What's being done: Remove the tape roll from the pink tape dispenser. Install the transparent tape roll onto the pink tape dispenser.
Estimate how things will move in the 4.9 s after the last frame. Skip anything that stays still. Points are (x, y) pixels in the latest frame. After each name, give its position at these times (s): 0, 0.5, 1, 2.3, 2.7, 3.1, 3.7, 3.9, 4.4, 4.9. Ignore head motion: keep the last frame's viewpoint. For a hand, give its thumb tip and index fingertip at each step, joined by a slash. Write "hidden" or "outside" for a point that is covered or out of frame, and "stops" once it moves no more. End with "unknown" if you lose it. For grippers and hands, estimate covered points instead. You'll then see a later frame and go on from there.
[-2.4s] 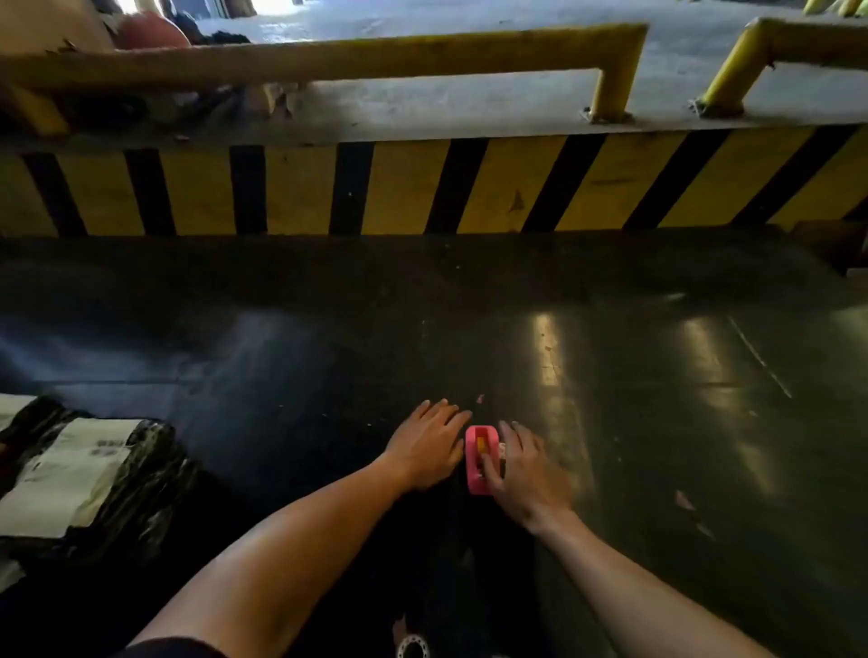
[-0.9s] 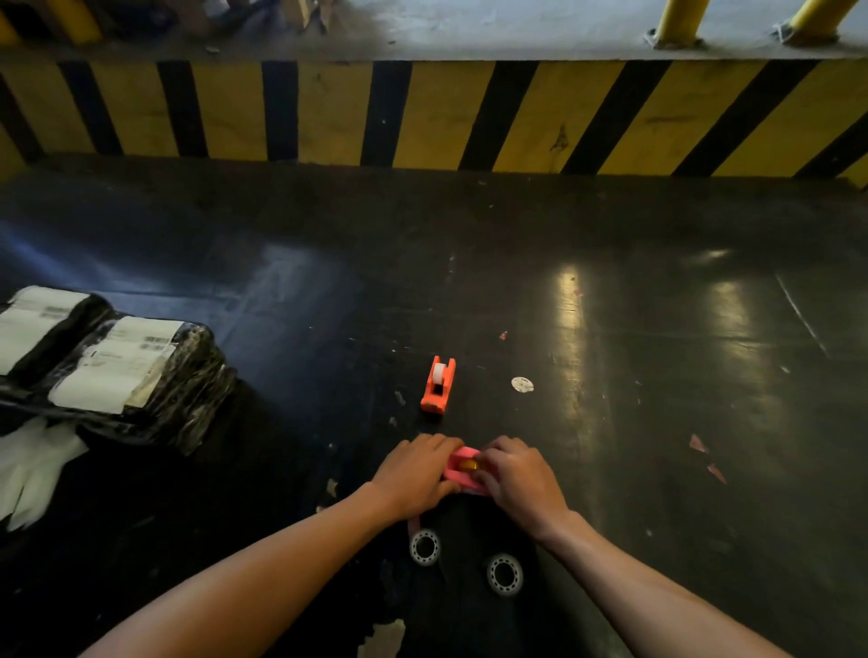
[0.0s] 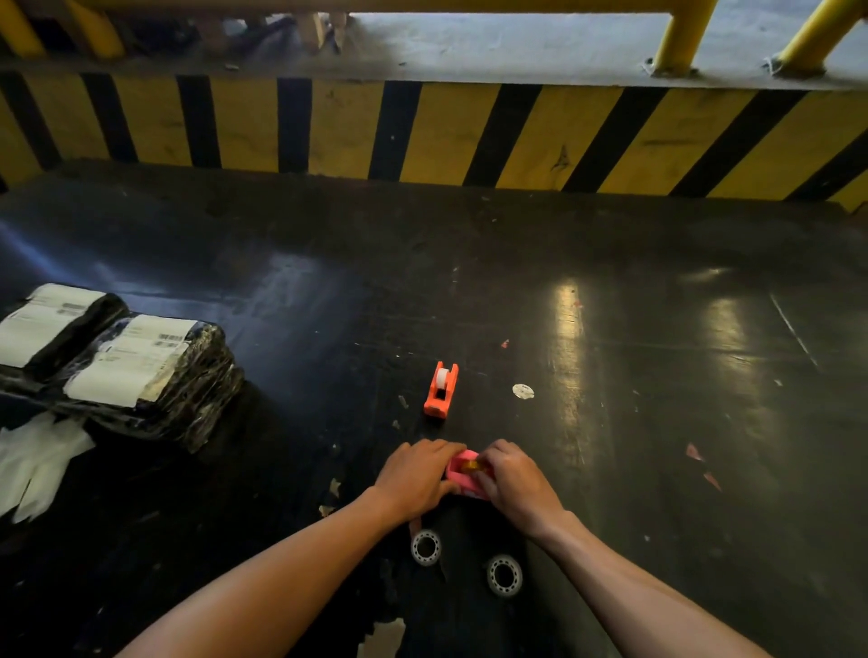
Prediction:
pink tape dispenser: (468, 473) (476, 479) (482, 486) stops
yellowish tape roll: (472, 465) (476, 459) (492, 463) (550, 501) stops
transparent tape roll: (503, 575) (503, 575) (503, 575) (503, 575) (486, 539) (477, 412) (480, 408) (479, 409) (469, 414) (475, 428)
clear plastic tape spindle: hidden (477, 457) (486, 460) (466, 453) (455, 456) (460, 415) (471, 408) (472, 409) (469, 414) (475, 425)
left hand: (462, 481)/(465, 438) (463, 483)/(466, 436) (491, 465)/(493, 447) (471, 458)/(470, 438) (461, 457)/(457, 438) (458, 422)/(456, 403) (467, 413)/(469, 390) (471, 414)/(466, 393) (460, 410)/(459, 395) (466, 433)/(467, 413)
right hand: (474, 467)/(475, 461) (475, 461)/(478, 454) (499, 459)/(493, 463) (487, 548)/(493, 517) (482, 543)/(473, 524) (475, 427)/(481, 397) (480, 424)/(482, 397) (482, 426)/(480, 396) (488, 420)/(475, 394) (479, 434)/(480, 415)

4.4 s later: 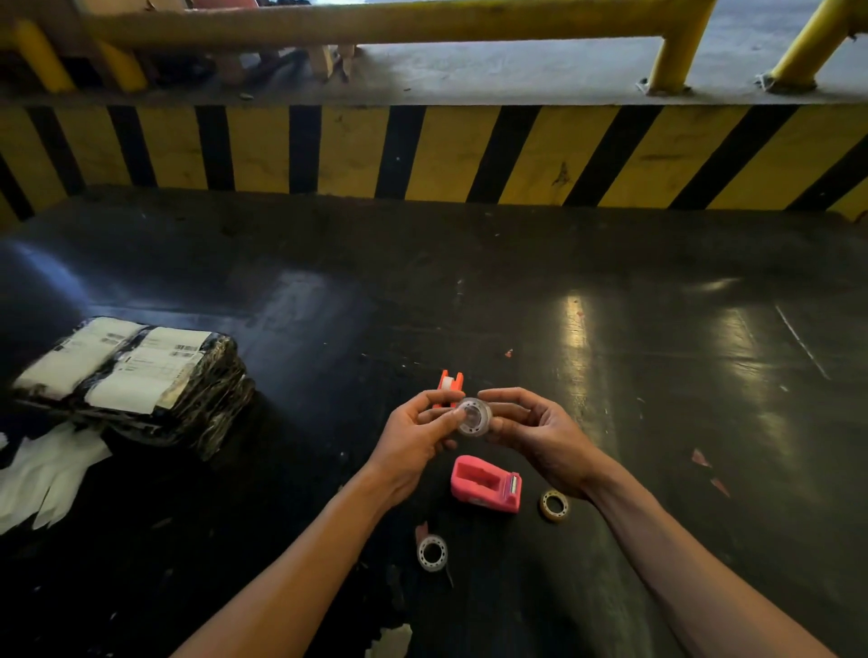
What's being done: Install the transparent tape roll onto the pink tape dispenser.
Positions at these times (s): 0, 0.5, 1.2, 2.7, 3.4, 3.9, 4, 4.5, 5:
transparent tape roll: (472, 417) (479, 431) (479, 471) (474, 474) (474, 475) (480, 477) stops
clear plastic tape spindle: (472, 417) (478, 428) (479, 471) hidden hidden hidden hidden hidden hidden
left hand: (463, 413)/(462, 399) (470, 436)/(471, 417) (474, 485)/(477, 448) (473, 484)/(480, 456) (471, 481)/(483, 465) (475, 484)/(480, 464) stops
right hand: (491, 422)/(478, 398) (482, 436)/(483, 418) (482, 479)/(481, 471) (477, 476)/(475, 473) (479, 471)/(484, 475) (497, 473)/(498, 458) (512, 479)/(508, 468) (532, 496)/(530, 493) (525, 498)/(513, 500)

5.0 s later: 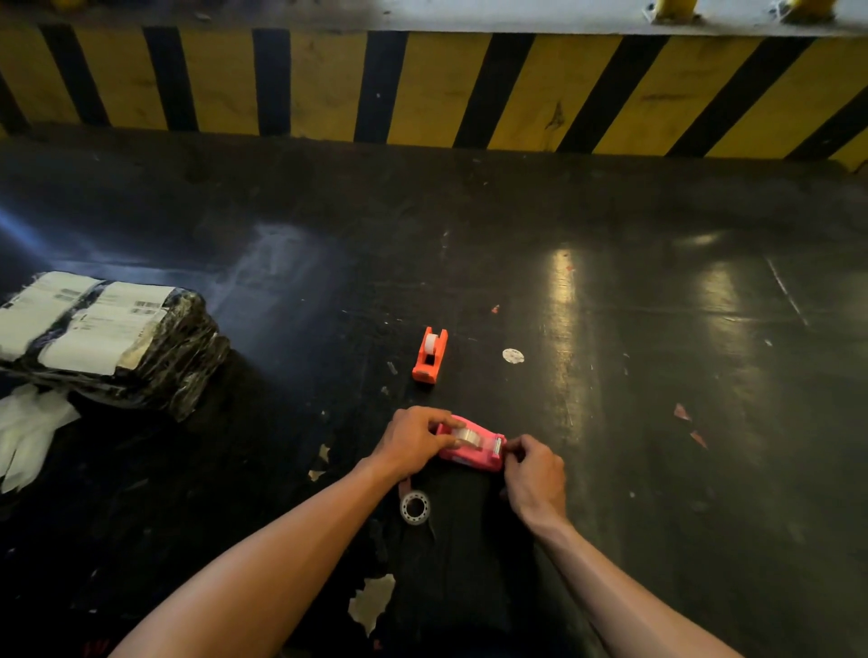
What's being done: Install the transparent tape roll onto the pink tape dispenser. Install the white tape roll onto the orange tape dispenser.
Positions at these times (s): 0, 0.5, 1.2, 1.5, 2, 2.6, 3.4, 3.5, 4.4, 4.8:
pink tape dispenser: (471, 445) (472, 443) (464, 441) (505, 372) (524, 356) stops
orange tape dispenser body: (431, 355) (431, 355) (431, 355) (431, 355) (431, 355) (447, 375) (457, 447) (460, 445) (460, 459) (467, 452)
orange dispenser side panel: (422, 354) (422, 354) (422, 354) (422, 354) (422, 354) (437, 367) (438, 444) (431, 441) (365, 453) (365, 453)
transparent tape roll: (465, 436) (467, 437) (460, 434) (509, 366) (526, 350) stops
small white tape roll: (431, 342) (431, 342) (431, 342) (431, 342) (431, 342) (442, 363) (454, 429) (455, 426) (450, 443) (446, 436)
left hand: (456, 441)/(459, 421) (457, 443)/(461, 421) (403, 441)/(389, 402) (415, 433)/(394, 394) (430, 414)/(398, 370) (449, 399)/(437, 379) (443, 427)/(434, 415) (435, 422)/(424, 412) (439, 439)/(442, 427) (448, 434)/(441, 418)
right hand: (508, 454)/(497, 456) (503, 487)/(486, 453) (470, 463)/(463, 405) (490, 387)/(519, 365) (496, 364)/(544, 356) (468, 389)/(480, 366) (462, 428)/(459, 405) (463, 428)/(461, 406) (457, 441)/(457, 427) (467, 436)/(470, 423)

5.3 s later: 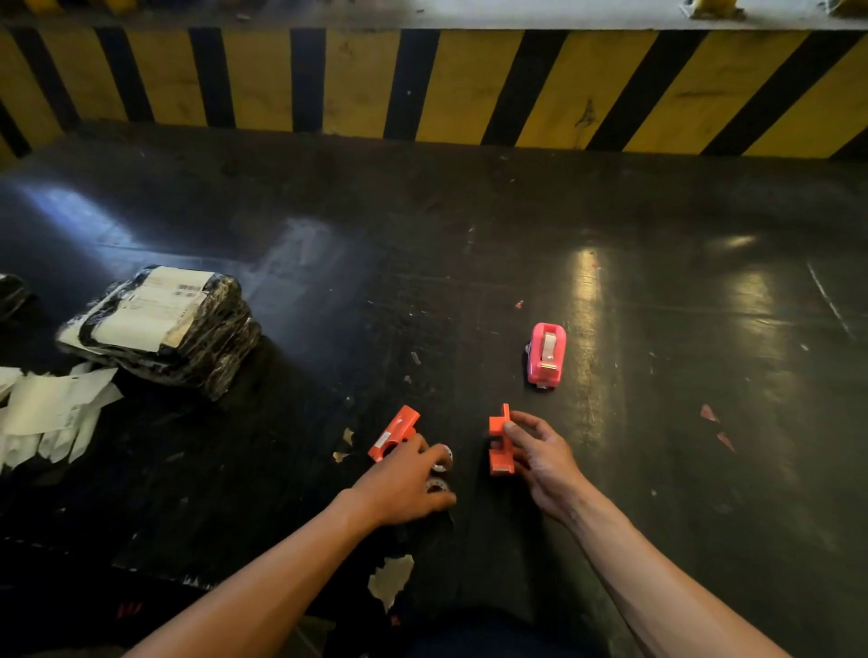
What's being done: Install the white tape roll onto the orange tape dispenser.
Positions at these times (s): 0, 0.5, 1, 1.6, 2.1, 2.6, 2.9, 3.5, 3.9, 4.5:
orange tape dispenser body: (502, 442) (483, 446) (467, 441) (472, 450) (476, 449) (468, 438) (470, 442) (468, 444) (470, 445) (464, 452)
orange dispenser side panel: (393, 433) (393, 433) hidden hidden (404, 425) (442, 432) (445, 435) (440, 438) (443, 443) (443, 450)
translucent whitish tape roll: (437, 488) (446, 447) (454, 422) (472, 427) (478, 430) (469, 418) (469, 422) (466, 424) (469, 425) (462, 432)
left hand: (454, 492)/(453, 453) (446, 455)/(447, 425) (452, 433)/(449, 405) (460, 438)/(466, 404) (406, 437)/(413, 398) (448, 429)/(449, 396) (449, 432)/(448, 399) (446, 436)/(447, 401) (449, 436)/(449, 404) (451, 444)/(451, 410)
right hand: (505, 426)/(507, 415) (484, 428)/(483, 413) (467, 424)/(467, 401) (478, 429)/(469, 415) (487, 432)/(482, 414) (479, 420)/(472, 400) (477, 419)/(471, 403) (474, 422)/(469, 405) (477, 425)/(470, 409) (469, 431)/(463, 416)

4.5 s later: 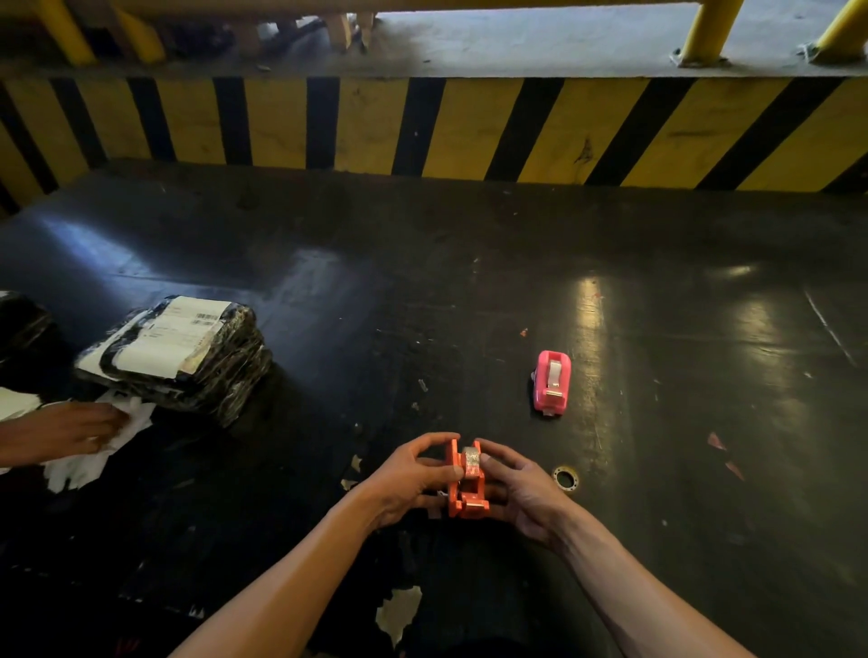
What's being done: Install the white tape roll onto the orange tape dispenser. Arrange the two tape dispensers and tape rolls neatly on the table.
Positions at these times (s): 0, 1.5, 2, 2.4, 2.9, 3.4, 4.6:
orange tape dispenser body: (473, 482) (468, 433) (465, 434) (473, 434) (471, 434) (470, 434) (499, 374)
orange dispenser side panel: (454, 479) (465, 441) (462, 441) (471, 441) (469, 443) (467, 443) (494, 373)
translucent whitish tape roll: (471, 461) (461, 428) (458, 426) (459, 428) (457, 429) (457, 428) hidden
left hand: (460, 473)/(460, 438) (462, 444)/(458, 418) (460, 444)/(461, 421) (461, 446)/(461, 420) (460, 445)/(457, 415) (458, 444)/(457, 412) (406, 451)/(390, 417)
right hand: (478, 460)/(472, 445) (475, 419)/(481, 432) (471, 413)/(475, 426) (513, 423)/(515, 430) (502, 433)/(505, 435) (484, 463)/(484, 436) (483, 372)/(507, 357)

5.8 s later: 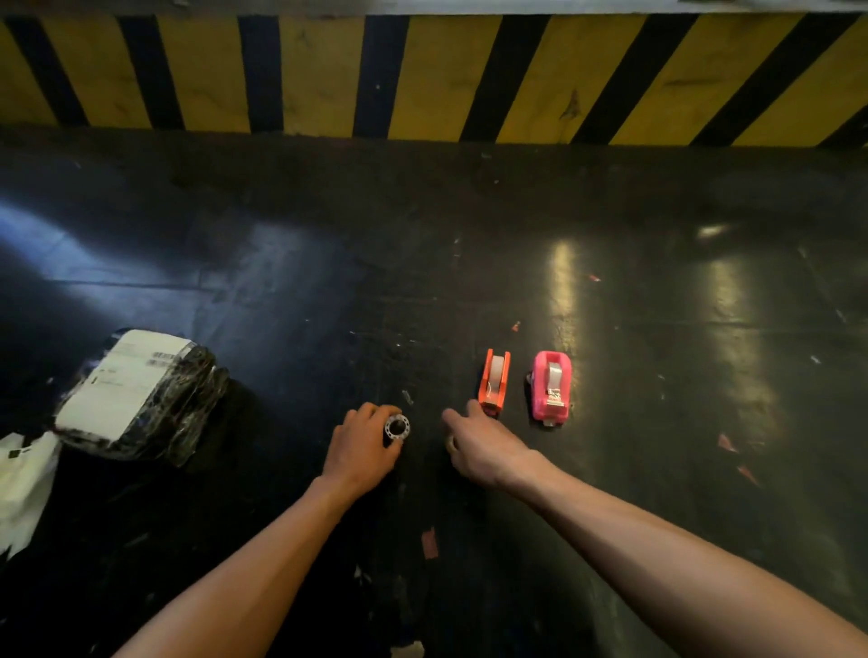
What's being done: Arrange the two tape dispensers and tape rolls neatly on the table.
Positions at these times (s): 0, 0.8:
yellowish tape roll: (452, 444) (436, 380)
small white tape roll: (396, 427) (407, 377)
left hand: (403, 439)/(400, 406) (404, 396)/(384, 346)
right hand: (454, 450)/(441, 424) (440, 397)/(430, 360)

